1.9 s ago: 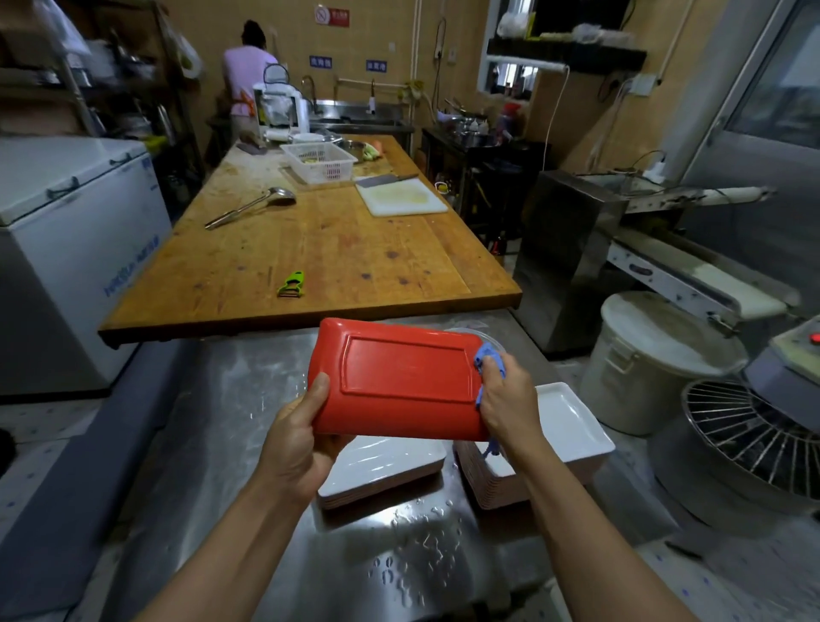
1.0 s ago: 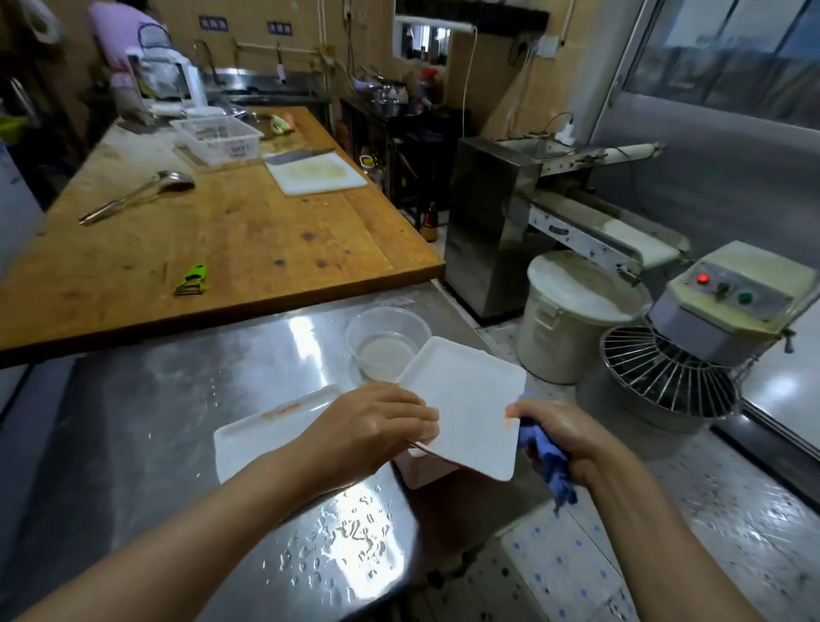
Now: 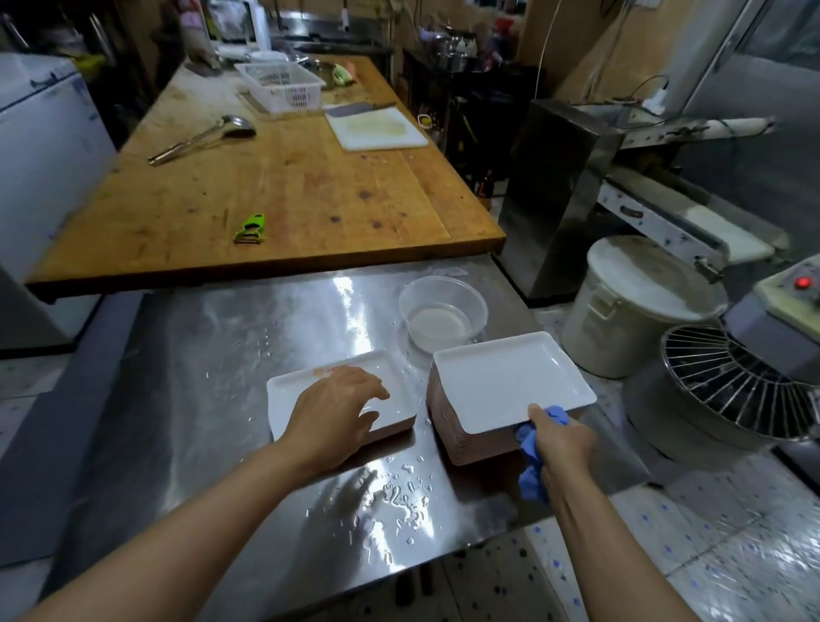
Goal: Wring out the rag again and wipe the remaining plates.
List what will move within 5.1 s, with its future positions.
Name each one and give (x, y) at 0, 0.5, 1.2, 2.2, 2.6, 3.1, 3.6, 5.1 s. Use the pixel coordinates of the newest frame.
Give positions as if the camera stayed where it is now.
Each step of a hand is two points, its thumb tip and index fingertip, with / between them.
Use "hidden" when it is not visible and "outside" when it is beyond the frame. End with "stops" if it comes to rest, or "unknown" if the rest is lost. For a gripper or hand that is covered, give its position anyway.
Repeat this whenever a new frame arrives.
blue cleaning rag: (534, 451) (413, 415) (363, 375) (298, 434) (337, 428) (358, 369) (323, 431) (410, 351)
red and white rectangular plate: (341, 398) (341, 398) (295, 393) (308, 395) (313, 397) (309, 393) (321, 393) (330, 379)
left hand: (376, 409)/(387, 390) (310, 423)/(318, 396) (280, 435)/(277, 406) (285, 435)/(281, 396) (275, 439)/(281, 398) (274, 438)/(277, 395) (274, 437)/(279, 398) (329, 381)/(333, 369)
right hand: (531, 405)/(534, 425) (402, 369)/(404, 368) (369, 371)/(372, 369) (311, 439)/(293, 431) (349, 431)/(334, 421) (363, 383)/(363, 359) (340, 438)/(327, 426) (423, 364)/(411, 362)

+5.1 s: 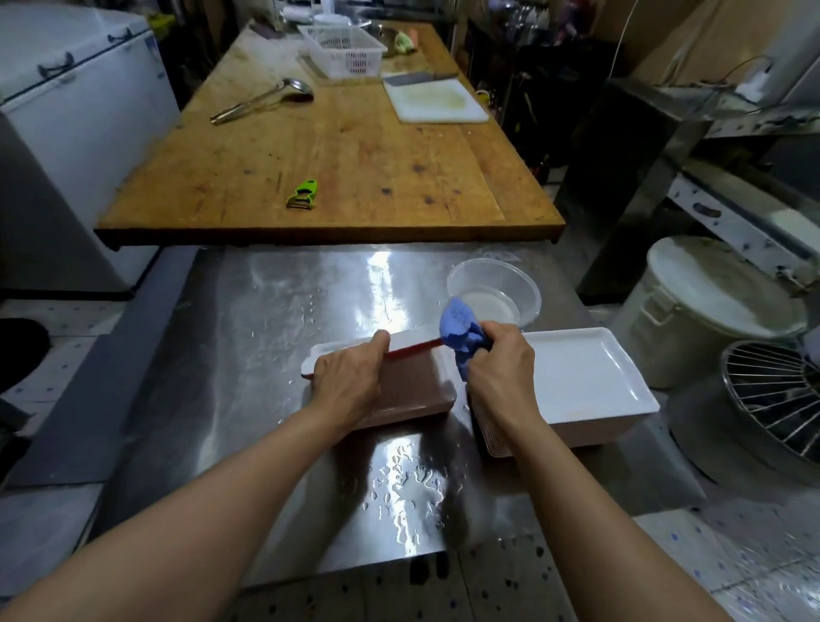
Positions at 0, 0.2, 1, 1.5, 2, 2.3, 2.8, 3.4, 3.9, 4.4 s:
blue cleaning rag: (461, 333) (473, 297) (358, 188) (428, 197) (432, 269) (486, 280) (448, 254) (395, 283) (299, 243) (360, 217)
red and white rectangular plate: (384, 351) (392, 303) (362, 338) (369, 301) (361, 246) (388, 259) (364, 280) (364, 263) (422, 320) (387, 341)
left hand: (373, 354)/(378, 343) (360, 309)/(356, 311) (322, 282)/(328, 290) (305, 281)/(309, 285) (310, 243)/(316, 239) (276, 185)/(324, 217) (297, 228)/(310, 230) (299, 224)/(326, 228) (235, 212)/(352, 222) (278, 241)/(343, 253)
right hand: (474, 348)/(461, 344) (495, 319)/(478, 297) (356, 198)/(354, 151) (422, 211)/(428, 169) (431, 268)/(446, 221) (472, 263)/(471, 216) (463, 274)/(439, 243) (385, 330)/(384, 272) (297, 279)/(278, 220) (356, 238)/(352, 192)

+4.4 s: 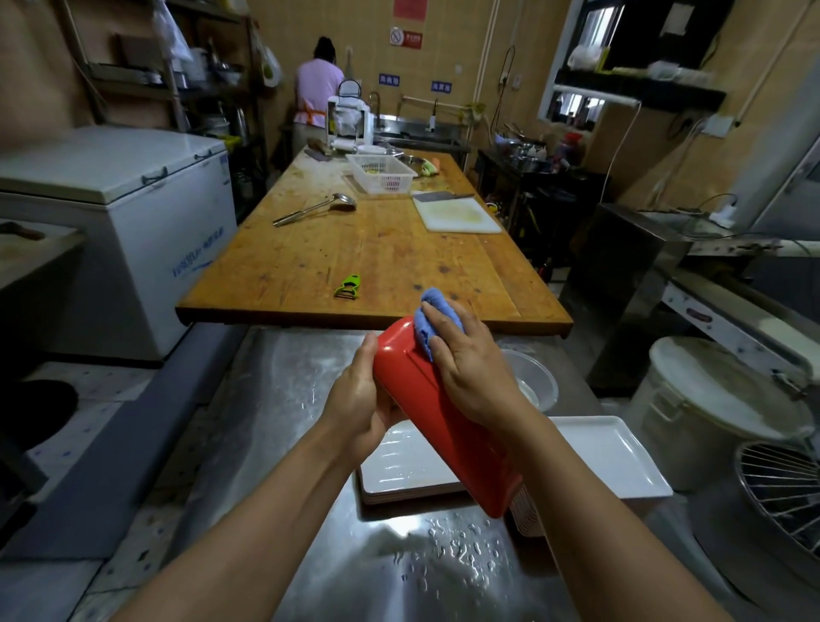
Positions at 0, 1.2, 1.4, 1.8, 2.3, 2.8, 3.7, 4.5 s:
blue cleaning rag: (433, 318) (664, 474) (708, 533) (659, 548) (591, 530) (592, 525) (440, 440) (386, 427)
red and white rectangular plate: (446, 413) (569, 433) (589, 449) (599, 458) (585, 458) (583, 453) (595, 456) (595, 456)
red and white rectangular plate: (409, 462) (409, 462) (409, 462) (409, 462) (409, 462) (409, 462) (410, 443) (414, 437)
left hand: (375, 332)/(419, 343) (576, 498)/(607, 470) (589, 508)/(608, 495) (552, 463)/(570, 428) (500, 464)/(519, 427) (489, 470)/(493, 440) (364, 464)/(353, 449) (359, 467)/(355, 442)
right hand: (431, 333)/(426, 300) (647, 390)/(618, 438) (645, 475)/(640, 486) (638, 498)/(636, 501) (594, 486)/(595, 501) (585, 472)/(590, 490) (448, 446)/(445, 419) (395, 439)/(393, 420)

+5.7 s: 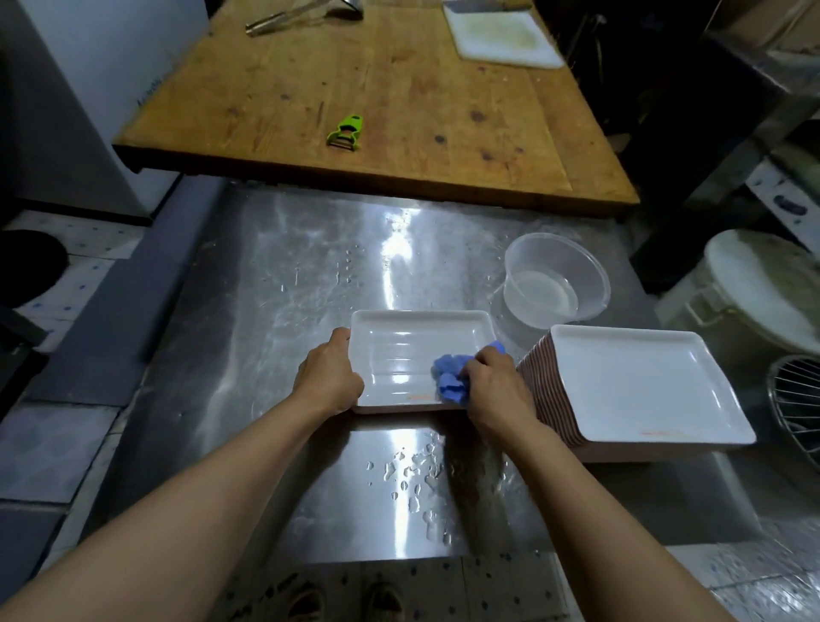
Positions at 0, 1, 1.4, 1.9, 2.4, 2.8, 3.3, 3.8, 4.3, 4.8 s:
blue cleaning rag: (455, 375) (446, 374) (458, 378) (489, 350) (534, 330) (593, 282) (510, 145) (517, 149) (585, 183) (641, 289)
red and white rectangular plate: (423, 358) (423, 359) (412, 360) (419, 362) (431, 342) (468, 318) (468, 346) (476, 336) (515, 299) (541, 234)
left hand: (346, 375)/(351, 336) (347, 371)/(346, 338) (331, 372)/(330, 334) (409, 386)/(407, 386) (406, 364)/(416, 359) (415, 294)/(417, 308) (414, 258)/(436, 257) (411, 250)/(426, 273) (411, 233)/(424, 240) (440, 194)/(459, 194)
right hand: (473, 383)/(464, 368) (467, 383)/(454, 372) (472, 381)/(466, 367) (509, 367)/(504, 344) (565, 348)/(550, 326) (623, 286)/(611, 256) (498, 141)/(504, 107) (536, 141)/(515, 92) (583, 190)/(624, 108) (620, 281)/(643, 234)

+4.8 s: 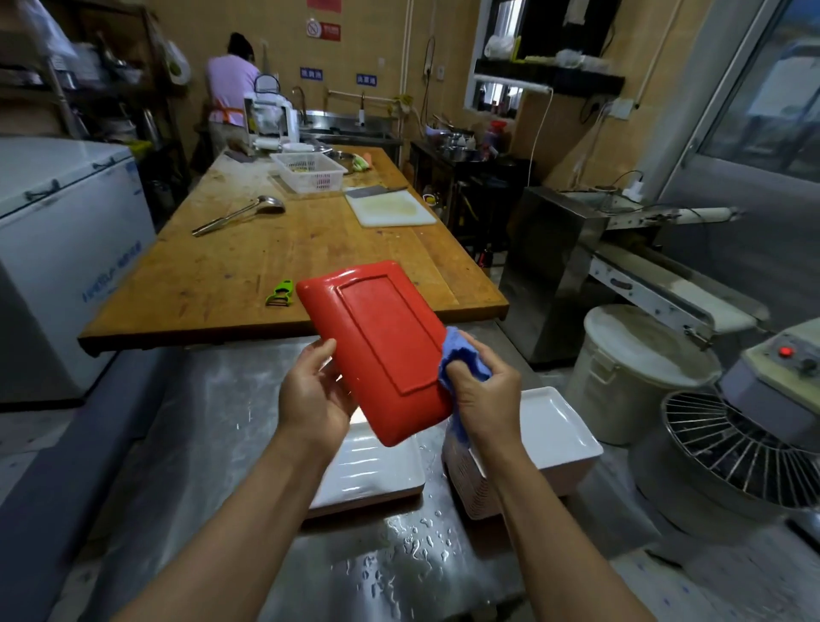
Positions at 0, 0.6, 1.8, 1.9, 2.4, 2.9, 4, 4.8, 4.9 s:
blue cleaning rag: (460, 363) (445, 345) (339, 333) (337, 326) (441, 352) (484, 381) (597, 498) (546, 499) (547, 498)
red and white rectangular plate: (383, 346) (378, 376) (393, 368) (392, 365) (379, 379) (382, 365) (543, 431) (525, 431) (525, 429)
left hand: (336, 335)/(345, 334) (300, 342)/(322, 344) (310, 351)/(346, 340) (310, 351)/(342, 340) (311, 371)/(331, 365) (308, 367)/(321, 359) (481, 439)/(498, 438) (395, 451)/(406, 428) (392, 455)/(403, 432)
right hand: (445, 361)/(454, 333) (448, 354)/(433, 327) (333, 358)/(322, 307) (330, 345)/(322, 295) (431, 339)/(439, 319) (484, 374)/(475, 386) (574, 454)/(578, 451) (543, 453)/(544, 458) (541, 449)/(543, 455)

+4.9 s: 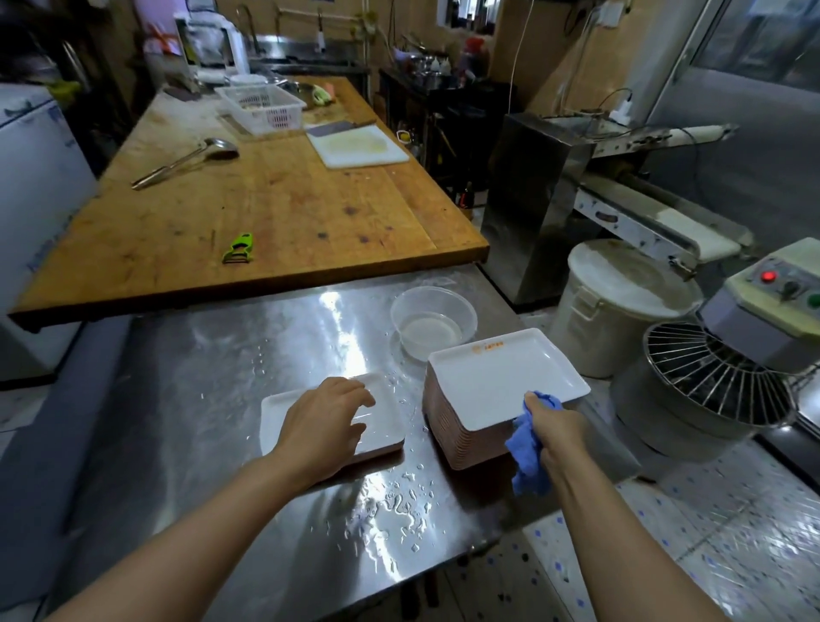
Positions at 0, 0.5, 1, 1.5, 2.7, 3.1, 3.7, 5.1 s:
blue cleaning rag: (530, 445) (422, 402) (357, 412) (353, 388) (314, 448) (360, 404) (301, 449) (401, 373)
red and white rectangular plate: (331, 419) (331, 419) (316, 419) (311, 417) (321, 420) (320, 421) (327, 417) (329, 411)
left hand: (365, 417)/(376, 392) (306, 428)/(311, 394) (271, 449)/(259, 420) (269, 450)/(263, 424) (272, 456)/(268, 424) (266, 459)/(264, 429) (277, 457)/(269, 422) (318, 444)/(322, 443)
right hand: (524, 397)/(526, 402) (415, 355)/(437, 360) (362, 410)/(371, 392) (356, 398)/(361, 376) (326, 457)/(304, 453) (363, 411)/(361, 390) (312, 460)/(290, 454) (420, 386)/(402, 366)

